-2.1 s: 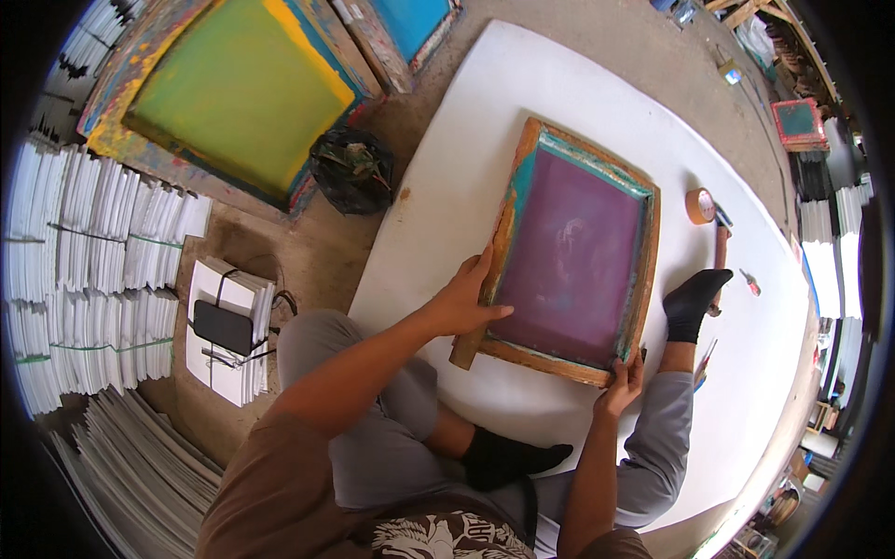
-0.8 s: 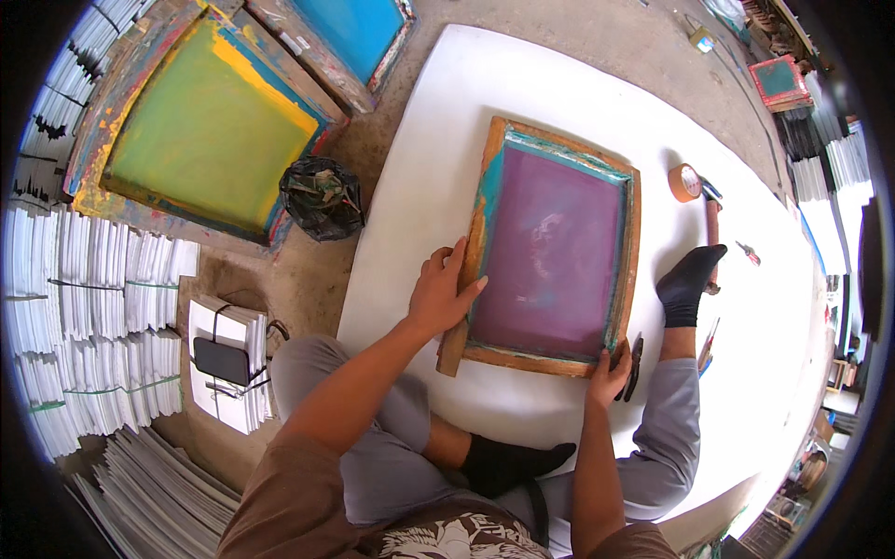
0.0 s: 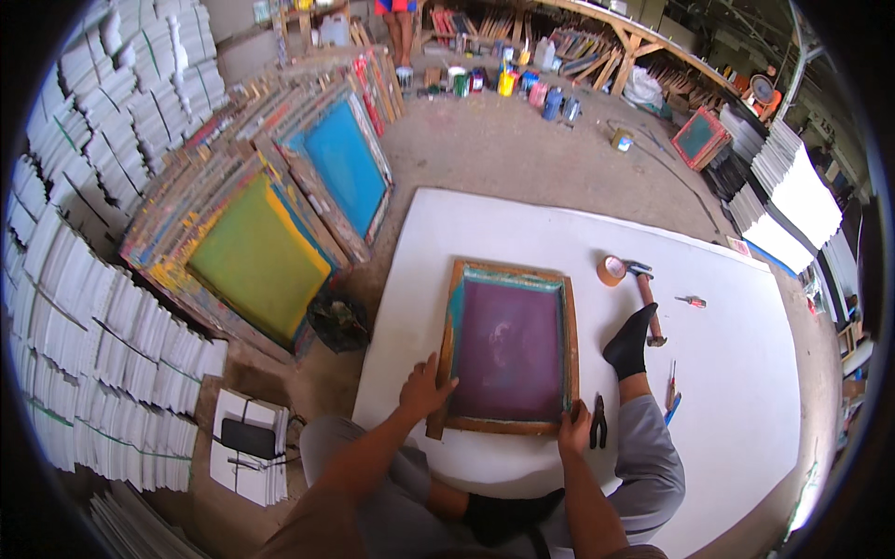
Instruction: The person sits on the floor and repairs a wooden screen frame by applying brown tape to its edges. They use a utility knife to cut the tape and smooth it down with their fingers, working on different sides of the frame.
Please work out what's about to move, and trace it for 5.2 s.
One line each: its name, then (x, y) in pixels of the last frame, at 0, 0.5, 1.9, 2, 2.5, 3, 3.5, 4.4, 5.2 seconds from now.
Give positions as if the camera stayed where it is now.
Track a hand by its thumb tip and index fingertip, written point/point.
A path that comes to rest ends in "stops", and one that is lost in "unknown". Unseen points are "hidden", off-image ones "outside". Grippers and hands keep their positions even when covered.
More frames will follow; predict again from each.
roll of brown tape: (611, 270) (611, 270) (611, 270) (611, 270) (611, 270) (617, 270) (608, 323) (628, 384) (628, 384)
left hand: (457, 382)/(433, 353) (450, 398)/(434, 362) (474, 428)/(466, 407) (475, 427)/(463, 409) (494, 407)/(477, 383) (496, 422)/(481, 397) (498, 414)/(481, 396) (476, 433)/(469, 417) (474, 421)/(451, 428)
right hand: (565, 414)/(581, 399) (545, 426)/(572, 407) (531, 448)/(546, 426) (547, 441)/(558, 425) (582, 388)/(593, 379) (599, 294)/(611, 276) (594, 346)/(595, 341) (562, 394)/(578, 374) (638, 418)/(648, 418)

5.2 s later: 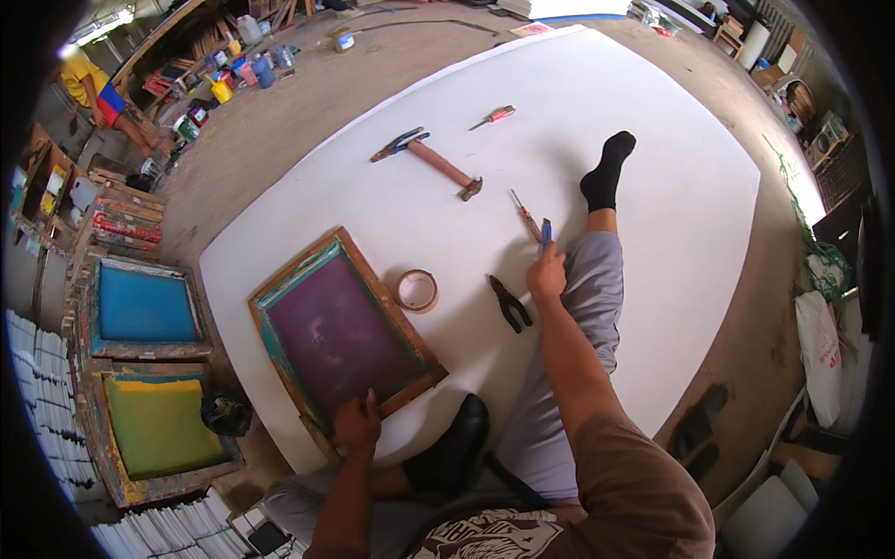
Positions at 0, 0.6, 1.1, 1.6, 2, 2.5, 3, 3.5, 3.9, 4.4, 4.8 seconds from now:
roll of brown tape: (417, 291) (417, 291) (413, 298) (350, 371) (295, 406) (342, 412) (348, 421) (345, 414) (344, 407) (350, 417) (351, 417)
blue utility knife: (545, 235) (471, 289) (476, 296) stops
left hand: (372, 395)/(365, 412) (375, 387)/(369, 404) (377, 385)/(374, 395) (374, 377)/(343, 346) (317, 389)/(286, 360) (346, 404)/(299, 373) (355, 418)/(306, 383) (317, 405)/(321, 375) (330, 402)/(317, 379) (366, 410)/(322, 382) (371, 412)/(315, 382)
right hand: (536, 260)/(549, 251) (487, 310)/(490, 290) (435, 307)/(433, 290) (416, 356)/(418, 329) (369, 402)/(367, 371) (382, 402)/(373, 356) (384, 402)/(373, 356) (386, 408)/(376, 364) (387, 387)/(381, 347) (386, 390)/(379, 350) (389, 382)/(380, 350)

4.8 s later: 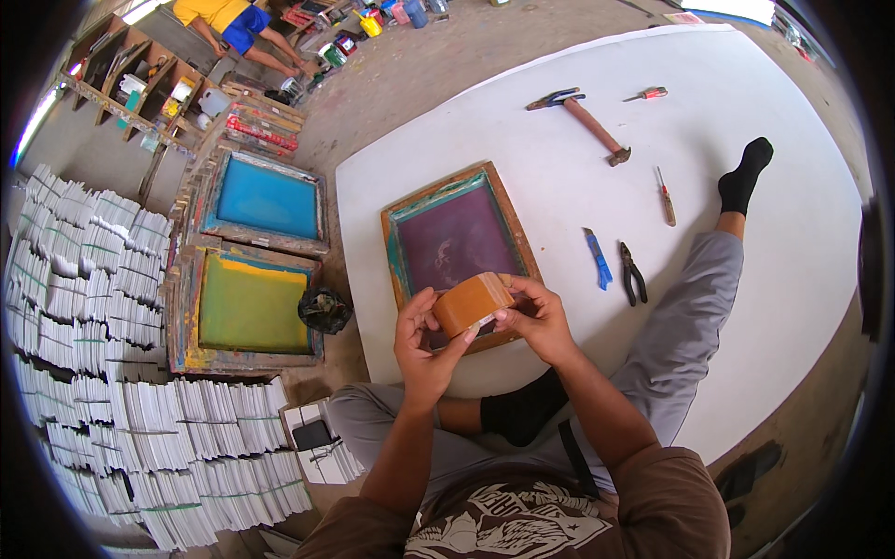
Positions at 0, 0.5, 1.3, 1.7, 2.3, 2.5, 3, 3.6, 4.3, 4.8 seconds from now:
roll of brown tape: (471, 306) (472, 305) (473, 313) (471, 316) (471, 319) (467, 321) (452, 331) (448, 339) (463, 341) (465, 342)
left hand: (473, 333)/(429, 290) (470, 333)/(440, 292) (473, 340)/(436, 289) (458, 337)/(428, 291) (460, 341)/(430, 293) (463, 343)/(432, 294) (461, 360)/(425, 301) (461, 370)/(422, 315) (441, 350)/(429, 309) (437, 352)/(435, 309)
right hand: (498, 312)/(497, 281) (500, 314)/(504, 279) (498, 328)/(512, 288) (492, 341)/(507, 297) (494, 340)/(507, 310) (496, 342)/(504, 318) (499, 347)/(501, 329) (504, 347)/(501, 332) (498, 352)/(483, 332) (491, 350)/(484, 339)

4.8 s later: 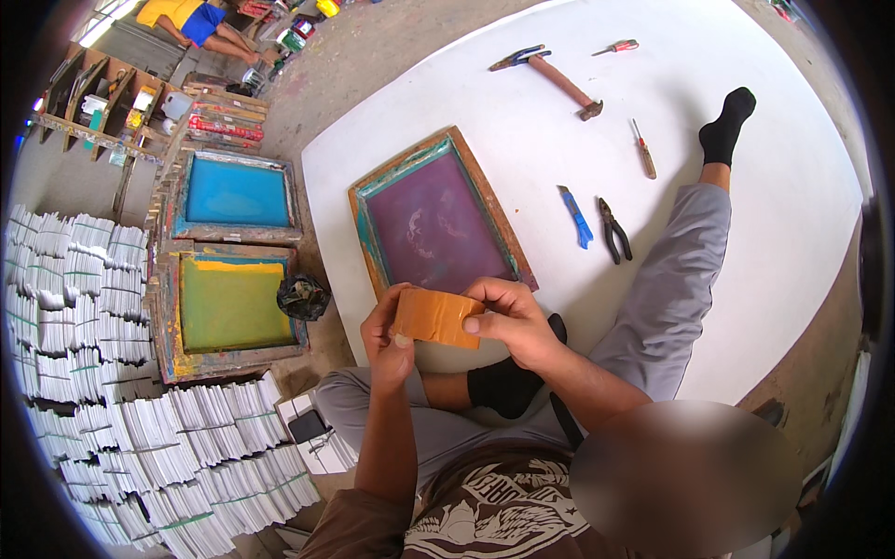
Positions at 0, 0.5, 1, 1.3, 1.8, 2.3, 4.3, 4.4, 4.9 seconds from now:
roll of brown tape: (438, 317) (431, 318) (444, 302) (431, 301) (426, 303) (426, 304) (429, 299) stops
left hand: (408, 331)/(405, 284) (388, 300)/(411, 285) (445, 318)/(417, 264) (459, 346)/(403, 263) (453, 342)/(405, 263) (451, 342)/(404, 265) (448, 327)/(409, 265) (449, 327)/(409, 264) (450, 327)/(403, 261)
right hand: (464, 323)/(457, 313) (450, 324)/(451, 318) (453, 345)/(465, 247) (465, 331)/(467, 242) (472, 306)/(470, 281) (473, 301)/(468, 286) (479, 294)/(480, 290) (478, 294)/(479, 289) (469, 293)/(471, 287)

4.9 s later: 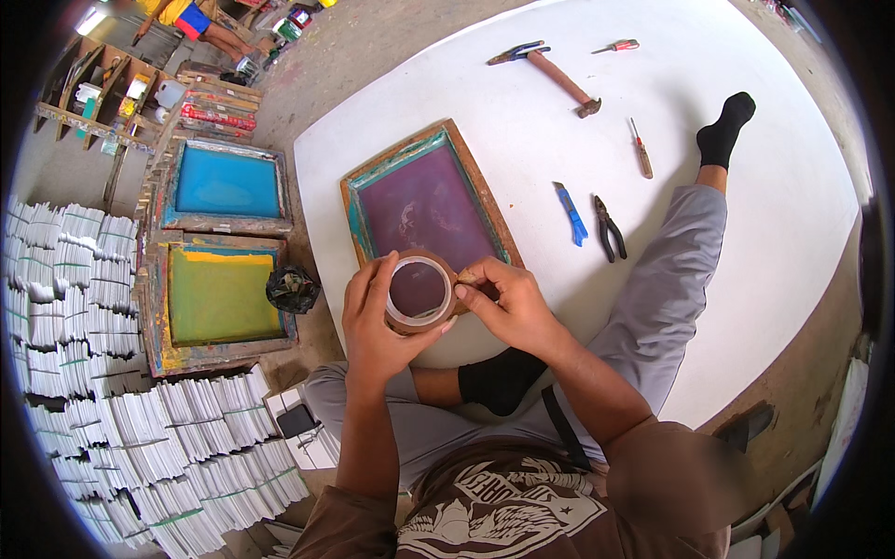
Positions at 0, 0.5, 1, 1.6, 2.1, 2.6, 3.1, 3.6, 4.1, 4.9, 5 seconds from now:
roll of brown tape: (418, 291) (420, 292) (413, 289) (427, 289) (429, 291) (419, 289) (427, 290) (450, 318) (516, 324) (461, 310) (461, 314)
left hand: (442, 323)/(395, 255) (442, 323)/(397, 256) (439, 317)/(387, 254) (454, 313)/(400, 256) (453, 317)/(406, 259) (438, 307)/(399, 263) (445, 311)/(408, 264) (444, 338)/(451, 287) (500, 325)/(511, 298) (476, 309)/(461, 292) (471, 309)/(457, 294)
right hand: (462, 289)/(464, 283) (465, 290)/(469, 284) (468, 276)/(471, 271) (463, 269)/(462, 267) (472, 265)/(470, 274) (465, 268)/(462, 267) (462, 271)/(460, 275) (513, 267)/(514, 277) (556, 307)/(557, 311) (463, 295)/(476, 293) (458, 298)/(470, 296)

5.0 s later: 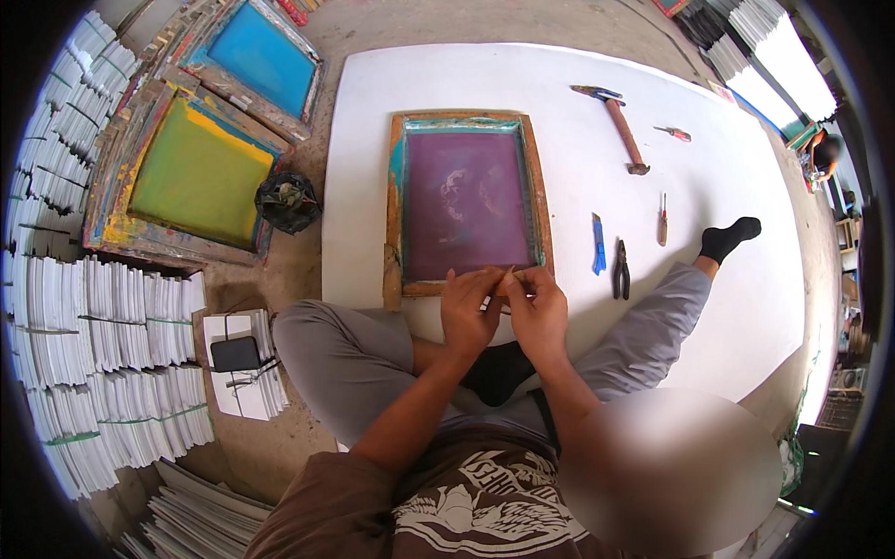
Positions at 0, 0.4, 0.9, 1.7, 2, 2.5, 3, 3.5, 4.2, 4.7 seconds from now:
roll of brown tape: (496, 293) (422, 282) (348, 283) (348, 279) (348, 279) (410, 260) (425, 262) (427, 269) (378, 249) (296, 239)
left hand: (502, 292)/(499, 274) (400, 274)/(393, 270) (321, 273)/(318, 269) (319, 269)/(319, 262) (322, 270)/(318, 263) (366, 243)/(372, 243) (389, 243)/(395, 245) (391, 245)/(394, 243) (340, 234)/(344, 232) (268, 231)/(280, 235)
right hand: (509, 277)/(513, 279) (470, 267)/(475, 260) (408, 285)/(411, 280) (420, 270)/(421, 268) (433, 267)/(433, 267) (462, 258)/(460, 262) (491, 257)/(489, 259) (581, 240)/(580, 238) (481, 197)/(479, 201) (297, 173)/(301, 177)

